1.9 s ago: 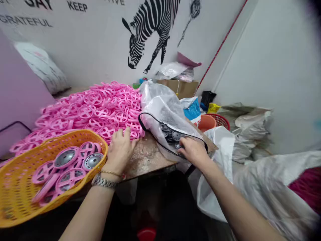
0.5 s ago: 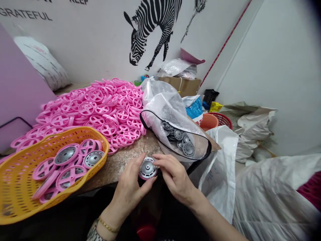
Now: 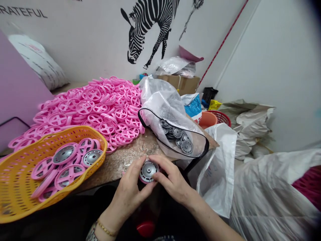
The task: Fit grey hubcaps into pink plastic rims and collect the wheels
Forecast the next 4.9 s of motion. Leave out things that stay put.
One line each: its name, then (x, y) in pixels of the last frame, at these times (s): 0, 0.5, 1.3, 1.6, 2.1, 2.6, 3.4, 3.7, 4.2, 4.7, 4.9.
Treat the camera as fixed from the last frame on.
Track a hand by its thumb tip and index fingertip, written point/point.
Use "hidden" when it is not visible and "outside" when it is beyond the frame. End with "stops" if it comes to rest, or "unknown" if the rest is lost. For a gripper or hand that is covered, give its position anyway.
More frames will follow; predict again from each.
pink plastic rim: (147, 173) (147, 176) (153, 169) (152, 170) (153, 171) (152, 172) (152, 173) (154, 175) (147, 173) (70, 151) (70, 151)
grey hubcap: (149, 171) (149, 170) (154, 169) (153, 170) (154, 173) (153, 174) (152, 177) (154, 180) (147, 173) (70, 149) (70, 149)
left hand: (151, 179)/(146, 157) (147, 179)/(148, 156) (151, 172)/(148, 159) (147, 171)/(149, 162) (151, 171)/(151, 164) (152, 171)/(152, 165) (150, 173)/(153, 173) (151, 176)/(155, 177) (147, 179)/(144, 160) (84, 145)/(81, 130) (124, 138)/(118, 127)
right hand: (152, 176)/(148, 159) (151, 177)/(144, 163) (155, 167)/(151, 161) (152, 172)/(153, 170) (157, 168)/(151, 160) (155, 168)/(151, 156) (154, 173)/(152, 175) (154, 173)/(153, 177) (145, 174)/(144, 171) (178, 145)/(175, 142) (180, 147)/(180, 141)

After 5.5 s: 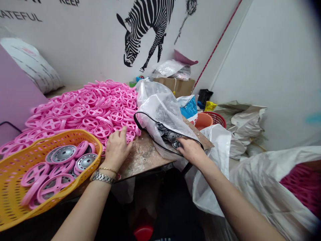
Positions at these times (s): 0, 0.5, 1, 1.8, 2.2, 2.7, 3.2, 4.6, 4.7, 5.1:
pink plastic rim: hidden (141, 160) (155, 169) (151, 174) (151, 172) (151, 174) (153, 174) hidden hidden (56, 159)
grey hubcap: hidden (181, 143) (159, 156) (152, 172) (152, 173) (151, 178) (153, 174) hidden hidden (55, 158)
left hand: (132, 139)/(126, 127) (148, 164)/(139, 147) (162, 170)/(157, 153) (153, 177)/(150, 156) (151, 173)/(151, 166) (149, 175)/(152, 177) (151, 175)/(153, 170) unknown
right hand: (180, 147)/(176, 141) (187, 141)/(177, 136) (163, 156)/(157, 150) (152, 165)/(157, 168) (152, 167)/(153, 163) (151, 174)/(151, 176) (154, 169)/(153, 172) (157, 164)/(153, 161) (156, 168)/(151, 166) (158, 174)/(154, 174)

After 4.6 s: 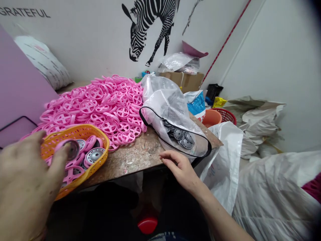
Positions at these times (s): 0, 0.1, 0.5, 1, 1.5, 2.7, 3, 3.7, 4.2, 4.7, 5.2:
pink plastic rim: hidden hidden hidden hidden (134, 140) (143, 163) (146, 162) (152, 167) (150, 164) (133, 158) (48, 163)
grey hubcap: hidden hidden hidden hidden (179, 133) (148, 158) (151, 157) (152, 171) (150, 165) (132, 159) hidden
right hand: (163, 160)/(159, 157) (162, 164)/(157, 162) (164, 170)/(159, 170) (181, 149)/(176, 148) (178, 136)/(180, 129) (150, 152)/(156, 157) (153, 154)/(158, 157) (154, 167)/(155, 170) (152, 162)/(153, 162) (139, 158)/(135, 154) (130, 149)/(131, 146)

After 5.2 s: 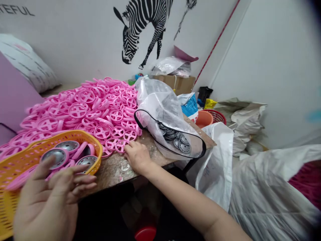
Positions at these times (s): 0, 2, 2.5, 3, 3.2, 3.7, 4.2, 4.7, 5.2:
pink plastic rim: (122, 146) (150, 175) (149, 174) (150, 168) (151, 169) (153, 173) (149, 172) (107, 159) (26, 194)
grey hubcap: hidden hidden (183, 135) (158, 164) (152, 170) (153, 178) (149, 173) (106, 160) (23, 194)
left hand: (76, 166)/(63, 153) (152, 171)/(149, 176) (151, 172)/(149, 174) (152, 169)/(150, 166) (152, 172)/(151, 168) (150, 175)/(154, 174) (149, 178)/(147, 164) (117, 163)/(105, 152) (112, 166)/(103, 154)
right hand: (125, 154)/(126, 151) (188, 138)/(182, 131) (186, 138)/(186, 136) (161, 162)/(164, 161) (155, 167)/(159, 164) (154, 174)/(153, 177) (150, 177)/(149, 172) (137, 153)/(134, 152) (133, 141)/(132, 141)

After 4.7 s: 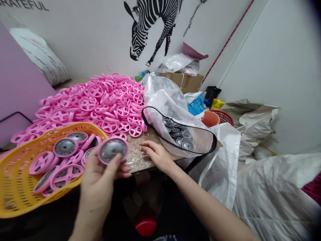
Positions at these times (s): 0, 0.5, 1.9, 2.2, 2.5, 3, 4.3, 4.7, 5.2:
pink plastic rim: (113, 151) (40, 178) stops
grey hubcap: (113, 151) (39, 175) hidden hidden hidden hidden hidden hidden hidden
pink plastic rim: (135, 131) (135, 132) (145, 162) (149, 161) (151, 164) (154, 165) (129, 152) (104, 155) (57, 161)
grey hubcap: hidden hidden (188, 143) (182, 141) (157, 162) (154, 167) (129, 151) (105, 154) (57, 159)
pink plastic rim: hidden hidden hidden hidden hidden hidden hidden (139, 126) (140, 147)
left hand: (123, 155)/(112, 144) (118, 157)/(110, 145) (146, 161)/(143, 163) (150, 161)/(147, 163) (152, 163)/(151, 162) (152, 168)/(154, 164) (136, 156)/(127, 146) (90, 144)/(71, 133) (138, 156)/(135, 149)
right hand: (142, 148)/(139, 146) (138, 136)/(137, 137) (188, 143)/(189, 141) (185, 140)/(188, 142) (159, 159)/(164, 160) (156, 165)/(155, 163) (145, 149)/(140, 144) (137, 138)/(138, 128) (150, 150)/(142, 144)

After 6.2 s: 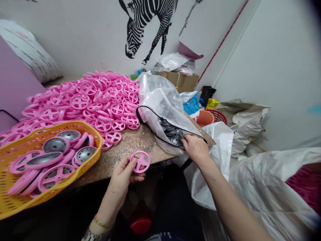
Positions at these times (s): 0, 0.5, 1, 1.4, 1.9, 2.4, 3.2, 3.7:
pink plastic rim: (140, 161) (147, 162) (148, 163) (149, 165) (144, 163) (67, 141) (61, 154) (61, 154)
grey hubcap: (184, 139) (156, 157) (148, 165) (149, 169) (144, 164) (69, 145) (61, 155) (61, 155)
pink plastic rim: (113, 137) (113, 137) (113, 137) (113, 137) (113, 137) (113, 137) (118, 160) (135, 161)
left hand: (140, 159)/(138, 163) (149, 161)/(147, 161) (148, 164)/(148, 161) (146, 165)/(151, 165) (146, 170)/(143, 155) (73, 143)/(49, 131) (122, 155)/(122, 154) (137, 159)/(135, 160)
right hand: (183, 139)/(183, 138) (161, 153)/(163, 156) (151, 162)/(149, 160) (151, 165)/(150, 168) (145, 166)/(146, 162) (123, 150)/(122, 147) (121, 168)/(124, 167) (177, 139)/(177, 138)

